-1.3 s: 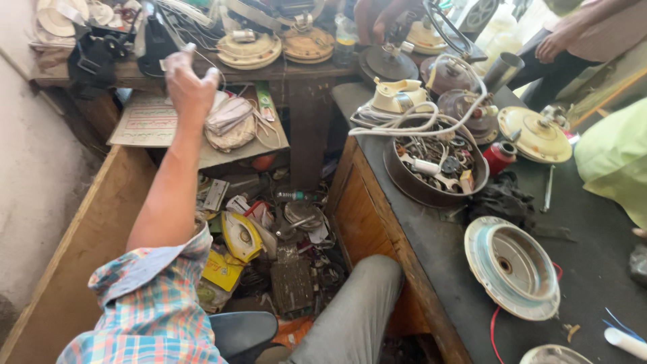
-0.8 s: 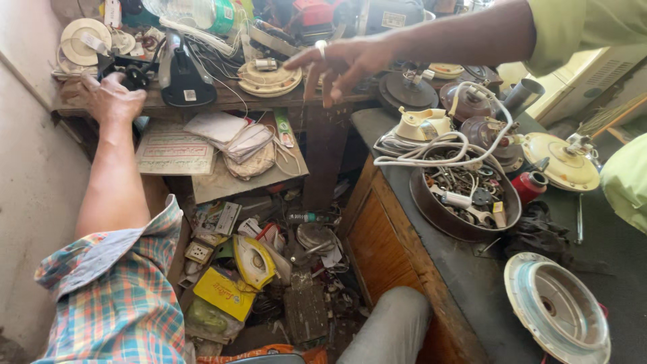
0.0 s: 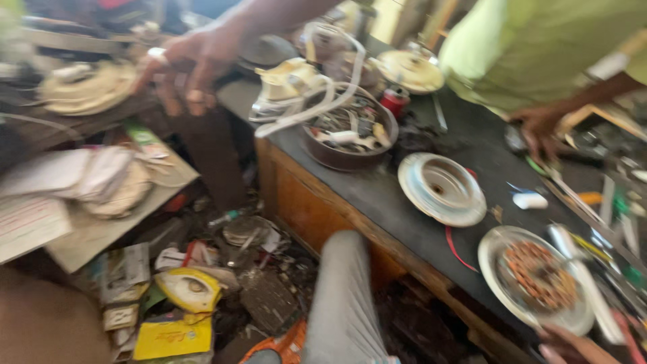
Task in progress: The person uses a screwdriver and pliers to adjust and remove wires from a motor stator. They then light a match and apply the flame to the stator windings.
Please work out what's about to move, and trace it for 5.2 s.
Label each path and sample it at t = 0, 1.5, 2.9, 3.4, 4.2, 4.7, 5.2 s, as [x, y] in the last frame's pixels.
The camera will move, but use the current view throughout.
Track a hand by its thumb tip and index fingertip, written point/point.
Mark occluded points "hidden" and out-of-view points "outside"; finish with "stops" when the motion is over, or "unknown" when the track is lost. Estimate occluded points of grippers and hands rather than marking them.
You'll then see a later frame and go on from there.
left hand: [73, 145]/[71, 143] [549, 195]/[557, 184] [571, 299]/[614, 262] [568, 299]/[612, 262] [568, 300]/[615, 266] stops
right hand: [505, 236]/[514, 196] [581, 305]/[604, 281] [602, 316]/[632, 289] [616, 323]/[640, 294] [605, 322]/[632, 294] [588, 314]/[624, 286] outside

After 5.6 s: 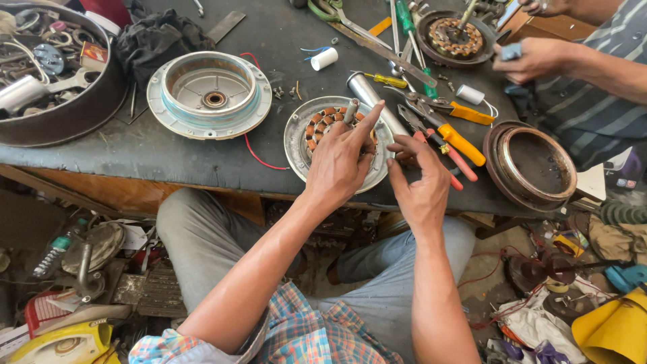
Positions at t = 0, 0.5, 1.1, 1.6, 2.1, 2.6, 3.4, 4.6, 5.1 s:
right hand: [391, 161]/[399, 137] [388, 163]/[395, 145] [386, 161]/[390, 153] [381, 167]/[386, 160] [378, 158]/[380, 150] [378, 158]/[382, 155] [378, 162]/[385, 152] [389, 162]/[390, 153] [380, 161]/[383, 157]

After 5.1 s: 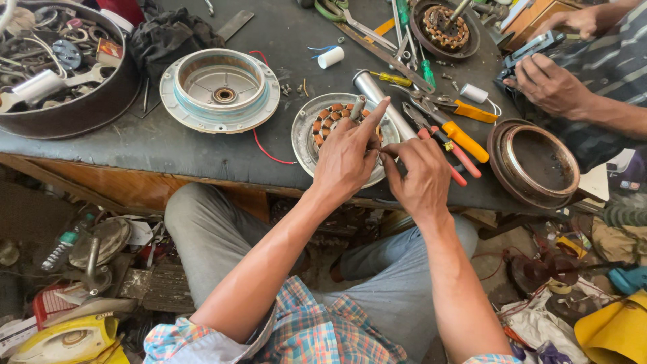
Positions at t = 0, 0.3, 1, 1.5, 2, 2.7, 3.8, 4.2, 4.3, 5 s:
right hand: [386, 156]/[389, 151] [392, 150]/[383, 158] [388, 157]/[392, 153] [396, 157]/[394, 150] [387, 156]/[392, 149] [396, 155]/[401, 143] [386, 157]/[391, 148] [389, 157]/[387, 160] [392, 154]/[384, 161] [390, 157]/[393, 155]

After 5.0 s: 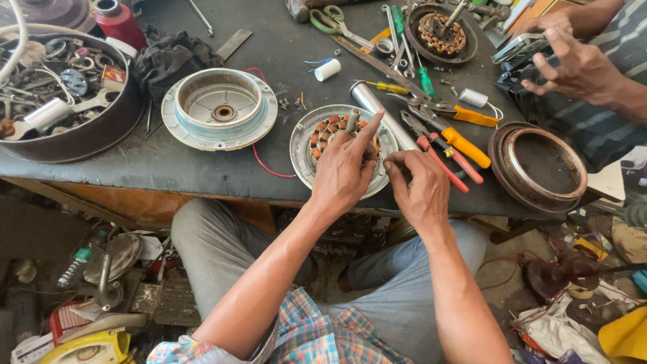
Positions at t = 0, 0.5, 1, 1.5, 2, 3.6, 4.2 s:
red and yellow matchbox: [113, 77] [113, 77] [113, 77] [113, 77] [113, 77] [129, 83] [106, 55]
left hand: [370, 162]/[379, 110] [369, 161]/[378, 107] [369, 162]/[379, 108] [372, 165]/[380, 111] [369, 166]/[380, 114] [128, 82]/[115, 47] [112, 70]/[92, 34]
right hand: [389, 165]/[392, 162] [392, 165]/[396, 154] [386, 165]/[389, 159] [393, 166]/[396, 162] [386, 170]/[387, 155] [422, 210]/[427, 210] [421, 230]/[426, 228]

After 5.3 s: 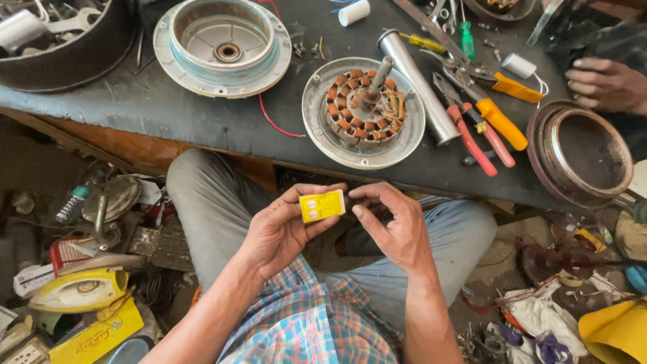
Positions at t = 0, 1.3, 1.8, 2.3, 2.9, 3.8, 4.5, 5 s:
red and yellow matchbox: [322, 205] [349, 199] [360, 201] [354, 192] [384, 136] [384, 127] [389, 134] [382, 129]
matchstick: hidden hidden hidden [419, 161] [433, 143] [425, 118] stops
left hand: [304, 201]/[321, 190] [335, 191]/[352, 173] [343, 200]/[363, 179] [344, 206]/[352, 161] [385, 154]/[379, 117] [383, 139]/[370, 98] [390, 139]/[377, 100] [381, 134]/[372, 99]
right hand: [355, 209]/[355, 195] [379, 195]/[377, 179] [382, 189]/[381, 178] [432, 163]/[439, 156] [439, 149]/[445, 142] [439, 119]/[443, 113] [441, 110]/[444, 109] [442, 118]/[443, 113]

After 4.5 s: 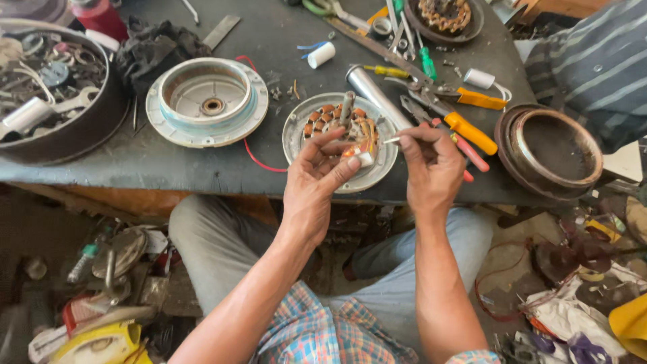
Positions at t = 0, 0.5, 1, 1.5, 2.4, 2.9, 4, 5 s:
red and yellow matchbox: [356, 157] [349, 153] [349, 152] [349, 151] [348, 152] [331, 166] [348, 186] [343, 219]
matchstick: [392, 141] [391, 141] [395, 141] [391, 141] [398, 142] [400, 107] hidden hidden
left hand: [357, 161]/[343, 129] [350, 158]/[339, 129] [347, 157]/[337, 131] [346, 157]/[337, 130] [345, 156]/[337, 130] [316, 164]/[332, 143] [349, 205]/[337, 153] [334, 217]/[345, 199]
right hand: [401, 130]/[404, 129] [404, 137]/[406, 133] [408, 135]/[408, 132] [402, 137]/[404, 132] [412, 138]/[414, 135] [408, 111]/[413, 105] [366, 185]/[365, 171] [369, 211]/[363, 198]

